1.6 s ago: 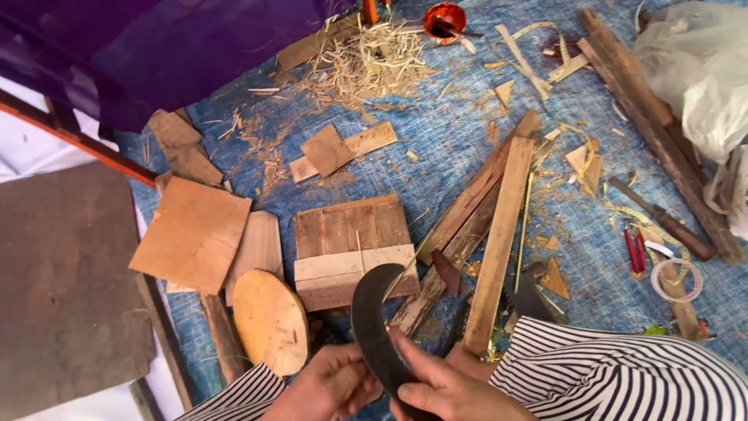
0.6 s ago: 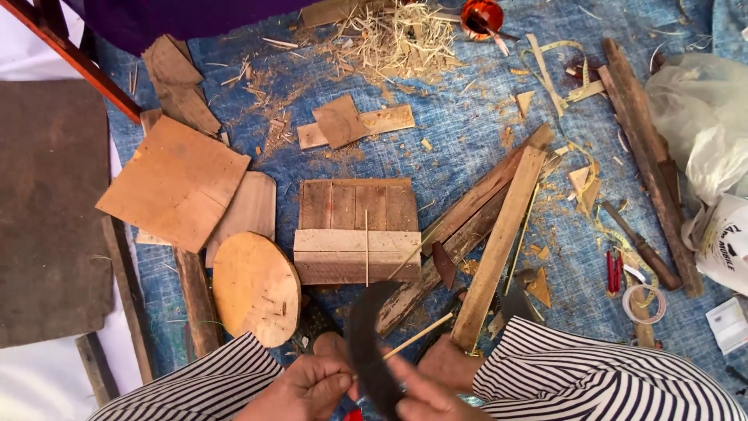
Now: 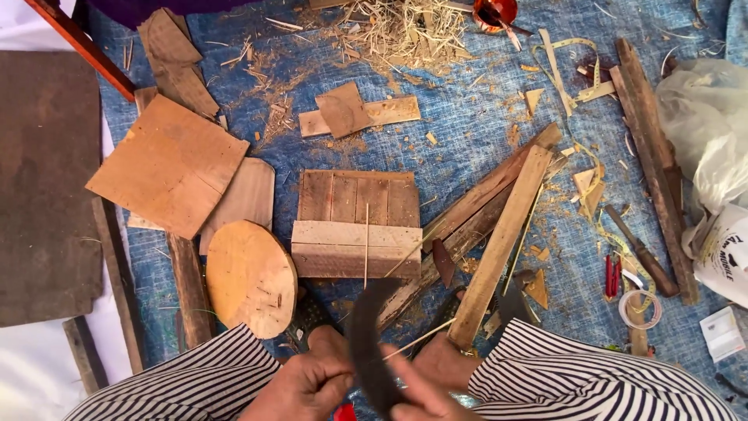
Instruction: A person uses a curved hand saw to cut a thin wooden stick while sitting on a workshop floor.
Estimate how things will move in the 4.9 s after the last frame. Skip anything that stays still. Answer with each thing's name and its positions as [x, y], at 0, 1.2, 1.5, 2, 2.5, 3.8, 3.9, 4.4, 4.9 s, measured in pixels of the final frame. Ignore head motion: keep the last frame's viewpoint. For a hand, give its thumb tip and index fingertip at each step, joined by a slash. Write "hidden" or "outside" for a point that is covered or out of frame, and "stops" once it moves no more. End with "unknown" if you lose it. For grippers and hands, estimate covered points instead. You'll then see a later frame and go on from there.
dark curved sickle blade: [368, 357] [346, 372] [431, 329] [474, 317] [384, 347] [343, 375] [350, 368] [377, 354] [394, 345]
thin wooden stick: [403, 349] [391, 338] [389, 347] [374, 341] [396, 351] [384, 360] [384, 360] [379, 356] [382, 347]
left hand: [348, 385]/[357, 391] [347, 378]/[354, 391] [337, 384]/[358, 367] [324, 381]/[348, 361] [341, 391]/[370, 375] [345, 394]/[356, 406] [345, 394]/[360, 394] [333, 393]/[355, 372] [329, 388]/[350, 368]
right hand: [404, 413]/[387, 346] [385, 419]/[366, 356] [437, 367]/[421, 305] [473, 349]/[463, 290] [406, 402]/[389, 341] [382, 420]/[361, 362] [390, 415]/[372, 353] [400, 408]/[385, 343] [417, 396]/[410, 322]

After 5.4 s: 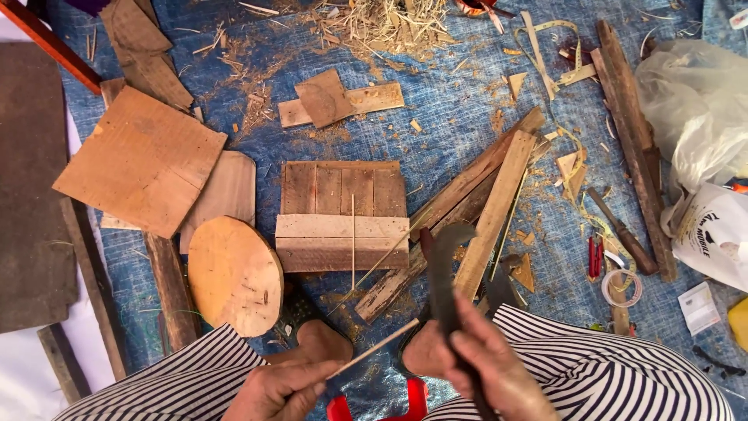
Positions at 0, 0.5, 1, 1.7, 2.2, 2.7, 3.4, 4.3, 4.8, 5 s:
dark curved sickle blade: [445, 306] [371, 346] [370, 347] [429, 331] [361, 356] [433, 320] [414, 320] [350, 366] [448, 324] [336, 371]
thin wooden stick: [372, 350] [309, 295] [331, 320] [396, 359] [403, 329] [389, 353] [361, 370] [393, 342] [376, 345] [384, 344]
left hand: [321, 386]/[342, 366] [320, 323]/[324, 320] [336, 328]/[340, 326] [361, 368]/[356, 372] [364, 369]/[364, 395] [348, 383]/[343, 414] [336, 381]/[326, 416] [346, 386]/[343, 402] [328, 387]/[339, 388] [342, 385]/[352, 374]
right hand: [448, 345]/[436, 287] [396, 387]/[365, 336] [391, 388]/[370, 333] [447, 367]/[419, 346] [396, 409]/[377, 338] [449, 355]/[437, 305] [429, 368]/[415, 321] [388, 417]/[372, 345] [460, 372]/[436, 305] [373, 417]/[357, 351]

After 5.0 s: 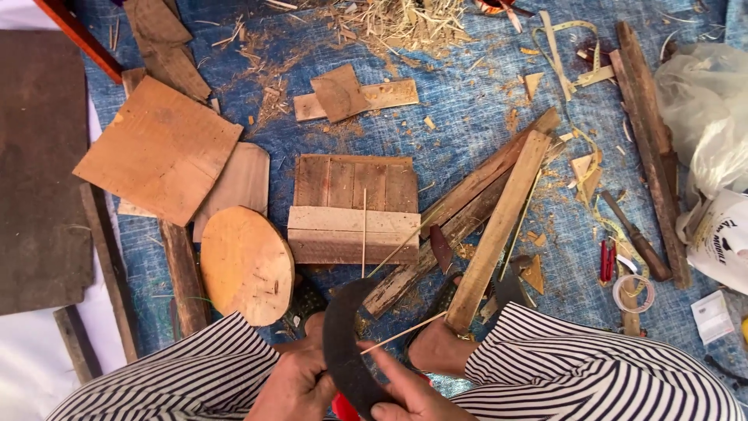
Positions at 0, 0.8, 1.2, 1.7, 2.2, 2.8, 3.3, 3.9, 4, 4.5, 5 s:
dark curved sickle blade: [345, 363] [404, 338] [386, 345] [340, 368] [393, 345] [404, 338] [456, 320] [443, 323] [477, 310] [444, 318] [361, 359]
thin wooden stick: [394, 338] [386, 342] [386, 342] [395, 346] [394, 336] [395, 333] [376, 318] [388, 343] [379, 340] [378, 345] [383, 356]
left hand: [351, 376]/[361, 366] [335, 380]/[354, 368] [333, 383]/[350, 365] [341, 383]/[352, 384] [338, 375]/[352, 368] [342, 374]/[351, 368] [333, 371]/[349, 356] [335, 380]/[351, 358] [322, 381]/[339, 359] [322, 383]/[339, 365] [353, 388]/[367, 385]
right hand: [381, 409]/[366, 343] [418, 381]/[395, 329] [412, 391]/[388, 337] [377, 413]/[353, 348] [413, 391]/[395, 322] [425, 381]/[401, 313] [460, 356]/[449, 285] [455, 351]/[435, 302] [476, 339]/[462, 282] [450, 352]/[430, 297] [387, 408]/[387, 336]

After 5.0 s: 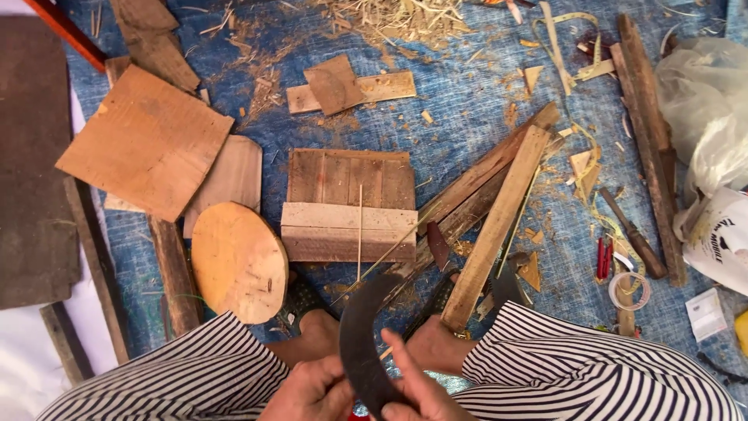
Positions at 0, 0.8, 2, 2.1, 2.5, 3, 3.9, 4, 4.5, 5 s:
dark curved sickle blade: [361, 357] [353, 370] [387, 339] [366, 349] [478, 311] [355, 356] [423, 328] [463, 317] [379, 343] [396, 336]
thin wooden stick: [383, 354] [376, 364] [406, 316] [406, 323] [379, 333] [397, 327] [378, 349] [381, 349] [385, 343] [384, 349]
left hand: [353, 387]/[368, 384] [356, 388]/[363, 404] [362, 365]/[374, 350] [363, 367]/[370, 373] [328, 375]/[341, 372] [345, 377]/[357, 380] [334, 387]/[349, 392] [328, 388]/[345, 393] [334, 385]/[347, 390] [332, 389]/[341, 395]
right hand: [388, 408]/[388, 334] [395, 358]/[361, 370] [402, 376]/[385, 324] [387, 391]/[371, 331] [474, 335]/[460, 283] [383, 403]/[364, 342] [436, 365]/[417, 313] [465, 347]/[448, 294] [406, 397]/[386, 338] [416, 382]/[391, 326]

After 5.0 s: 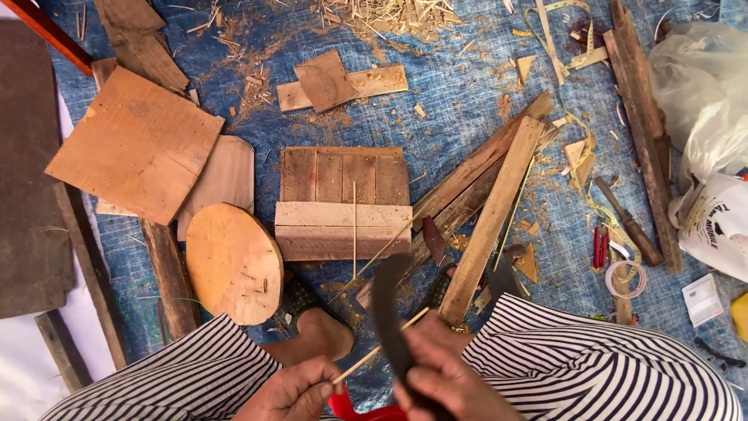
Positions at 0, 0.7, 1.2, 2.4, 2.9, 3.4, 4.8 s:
dark curved sickle blade: [392, 333] [430, 322] [445, 314] [343, 360] [343, 358] [430, 320] [408, 328]
thin wooden stick: [381, 346] [381, 342] [382, 341] [379, 350] [385, 348] [339, 307] [396, 332]
left hand: [329, 388]/[338, 394] [330, 376]/[337, 385] [323, 375]/[333, 370] [349, 379]/[348, 379] [343, 380]/[354, 369] [338, 349]/[343, 346] [342, 369]/[349, 365]
right hand: [413, 379]/[387, 323] [435, 349]/[414, 291] [455, 343]/[430, 293] [384, 403]/[365, 347] [386, 409]/[368, 343] [447, 362]/[423, 295] [421, 366]/[399, 316]

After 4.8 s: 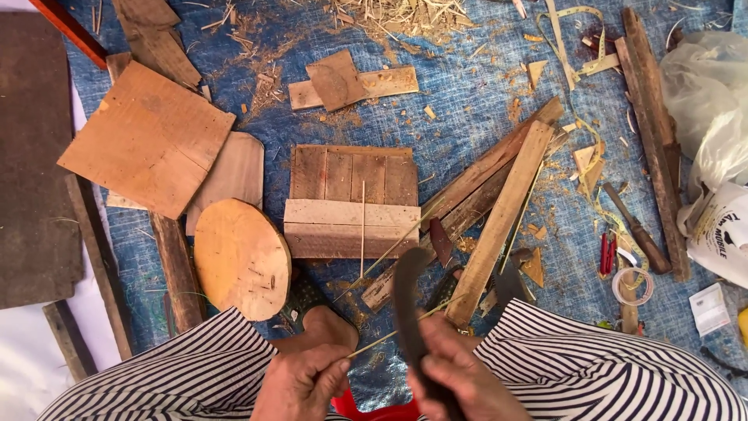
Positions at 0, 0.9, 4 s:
dark curved sickle blade: [409, 327] [340, 356] [433, 312]
thin wooden stick: [397, 331] [398, 316] [361, 330]
left hand: [344, 368]/[351, 365] [328, 373]/[337, 379] [325, 367]/[329, 379]
right hand: [423, 365]/[400, 315] [379, 400]/[358, 342] [451, 362]/[444, 294]

